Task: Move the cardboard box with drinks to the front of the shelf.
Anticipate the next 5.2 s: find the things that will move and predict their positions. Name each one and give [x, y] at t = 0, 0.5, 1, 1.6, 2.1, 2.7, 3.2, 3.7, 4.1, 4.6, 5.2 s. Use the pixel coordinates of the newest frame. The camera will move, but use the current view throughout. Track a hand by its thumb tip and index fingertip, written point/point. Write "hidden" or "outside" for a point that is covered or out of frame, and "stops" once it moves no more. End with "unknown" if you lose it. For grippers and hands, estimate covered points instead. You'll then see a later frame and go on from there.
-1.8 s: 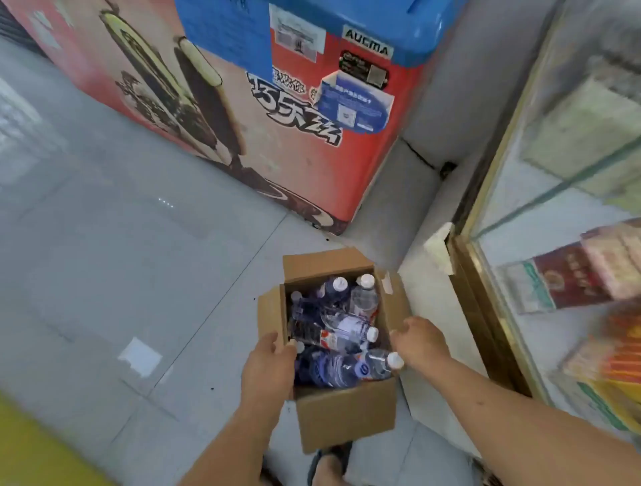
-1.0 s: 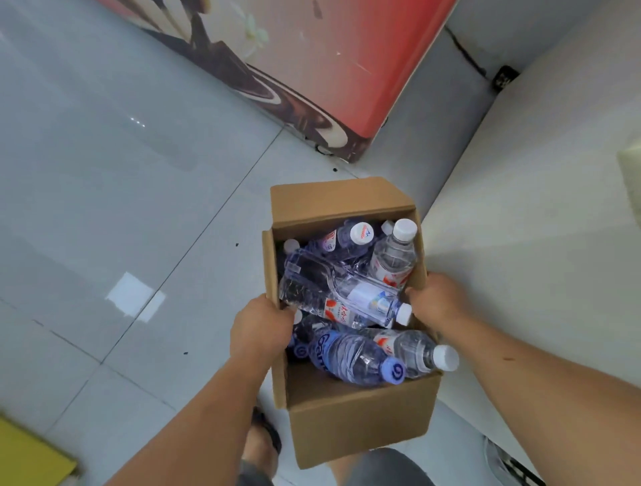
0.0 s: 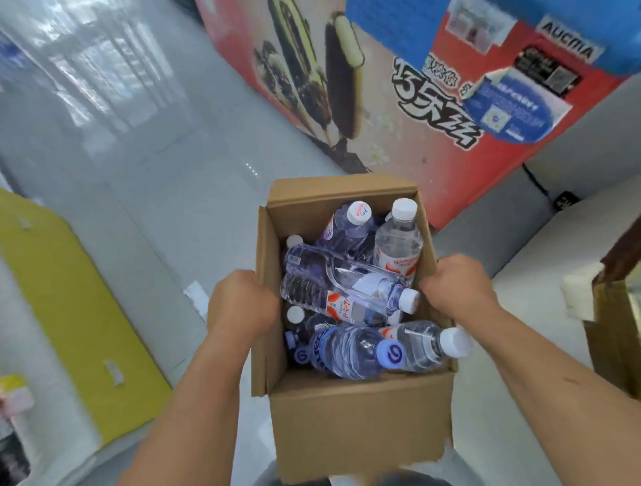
open cardboard box of drinks: [353, 316] [187, 196] [50, 13] outside outside outside outside outside outside outside outside
tall white-capped Ganten water bottle: [351, 279] [351, 279] [351, 279] [351, 279] [351, 279] [351, 279] [351, 279] [351, 279] [351, 279] [351, 279] outside
left hand: [259, 297]/[255, 303] [0, 194]/outside outside outside outside outside outside outside outside outside outside
right hand: [432, 280]/[435, 287] [328, 110]/[333, 106] outside outside outside outside outside outside outside outside outside

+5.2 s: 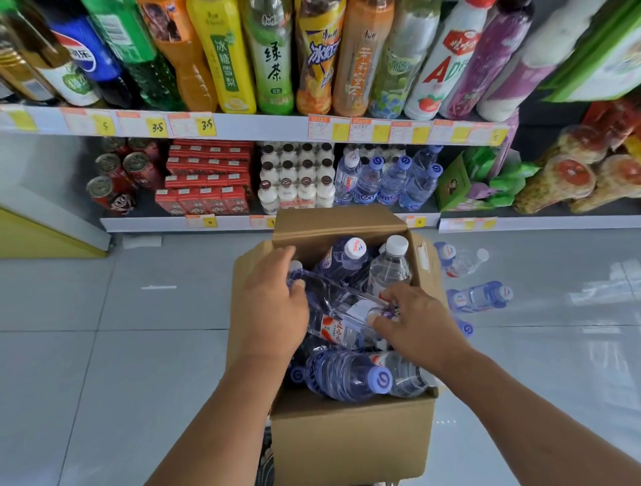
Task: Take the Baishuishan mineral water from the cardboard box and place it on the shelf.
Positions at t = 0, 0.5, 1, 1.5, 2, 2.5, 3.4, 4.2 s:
left hand: [297, 279]/[289, 242] [328, 308]/[327, 252] unknown
right hand: [372, 314]/[382, 296] [355, 316]/[367, 284] unknown

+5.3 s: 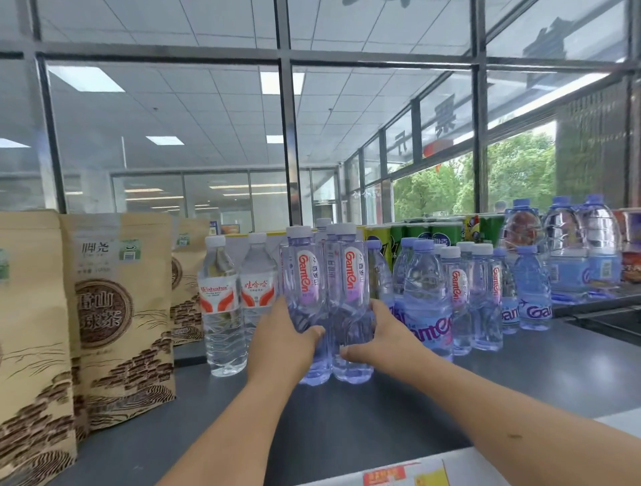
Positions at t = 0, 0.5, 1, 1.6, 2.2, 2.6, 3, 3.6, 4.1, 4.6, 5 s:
tall white-capped Ganten water bottle: [349, 304] [349, 303] [339, 288] stops
blue-capped Ganten water bottle: hidden hidden hidden hidden hidden hidden hidden hidden hidden outside [456, 344]
left hand: [321, 328]/[303, 296] [321, 332]/[300, 302] [395, 389]/[388, 360] outside unknown
right hand: [341, 353]/[354, 310] [339, 349]/[360, 306] [401, 406]/[393, 373] outside unknown

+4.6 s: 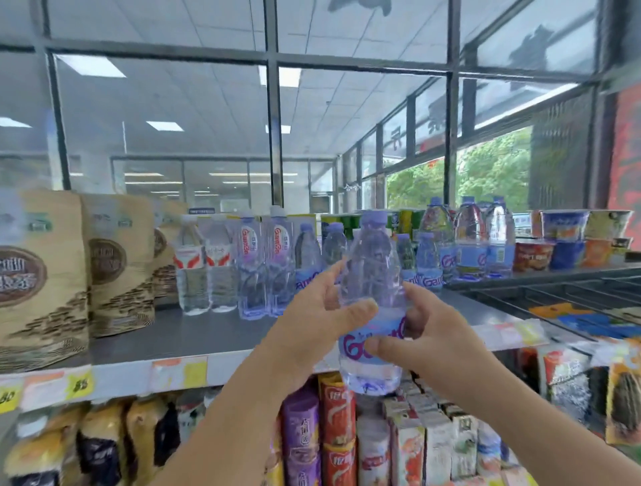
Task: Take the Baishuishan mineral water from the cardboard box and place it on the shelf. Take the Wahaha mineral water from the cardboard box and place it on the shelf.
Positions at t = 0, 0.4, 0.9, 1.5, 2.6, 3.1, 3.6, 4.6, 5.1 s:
blue-capped Ganten water bottle: [372, 304] [319, 281] [314, 276] [313, 270] [311, 270] stops
left hand: [378, 309]/[359, 271] [324, 299]/[319, 277] [322, 305]/[308, 280] [324, 291]/[290, 258] [310, 295]/[300, 294] [314, 298]/[302, 298] [327, 305]/[322, 294] outside outside
right hand: [364, 348]/[384, 284] [311, 307]/[325, 269] [350, 293]/[347, 275] [331, 253]/[340, 219] [332, 263]/[331, 229] [336, 275]/[340, 234] [352, 302]/[349, 289] outside outside

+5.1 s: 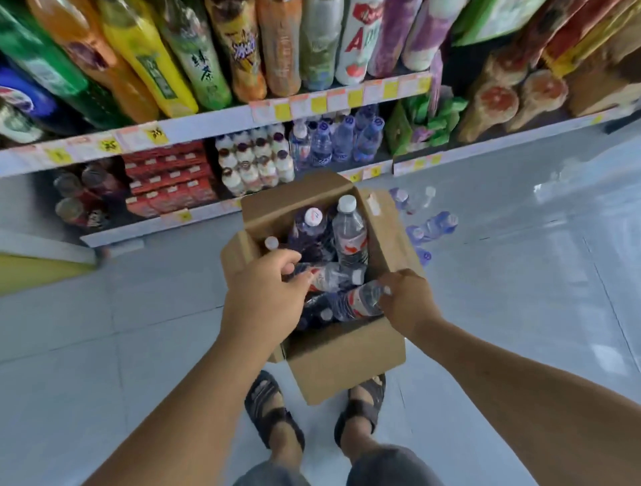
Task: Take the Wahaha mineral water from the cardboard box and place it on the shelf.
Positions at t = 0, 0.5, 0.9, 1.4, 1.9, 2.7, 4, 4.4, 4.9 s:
left hand: [306, 267]/[300, 249] [431, 339]/[433, 100] unknown

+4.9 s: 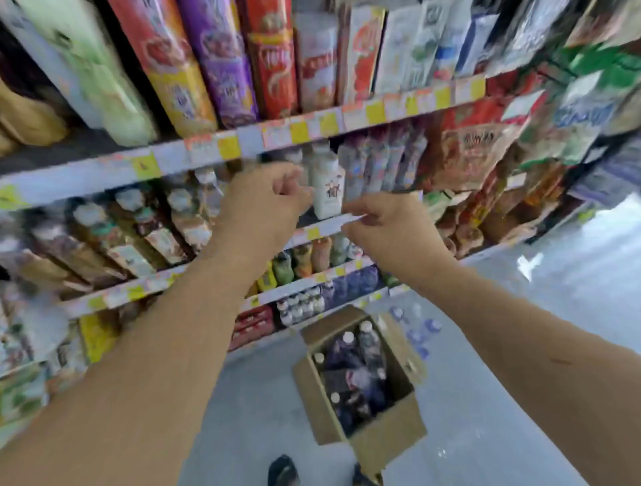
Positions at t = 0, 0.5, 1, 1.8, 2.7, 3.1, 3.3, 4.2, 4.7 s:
red-labelled Wahaha water bottle: [348, 380] [348, 380] [348, 379] [362, 347] hidden hidden hidden outside outside
left hand: [303, 182]/[302, 165] [340, 331]/[336, 318] [337, 350]/[334, 340] [348, 355]/[348, 321] unknown
right hand: [345, 220]/[343, 202] [378, 363]/[372, 358] [375, 374]/[377, 369] [371, 333]/[376, 324] unknown

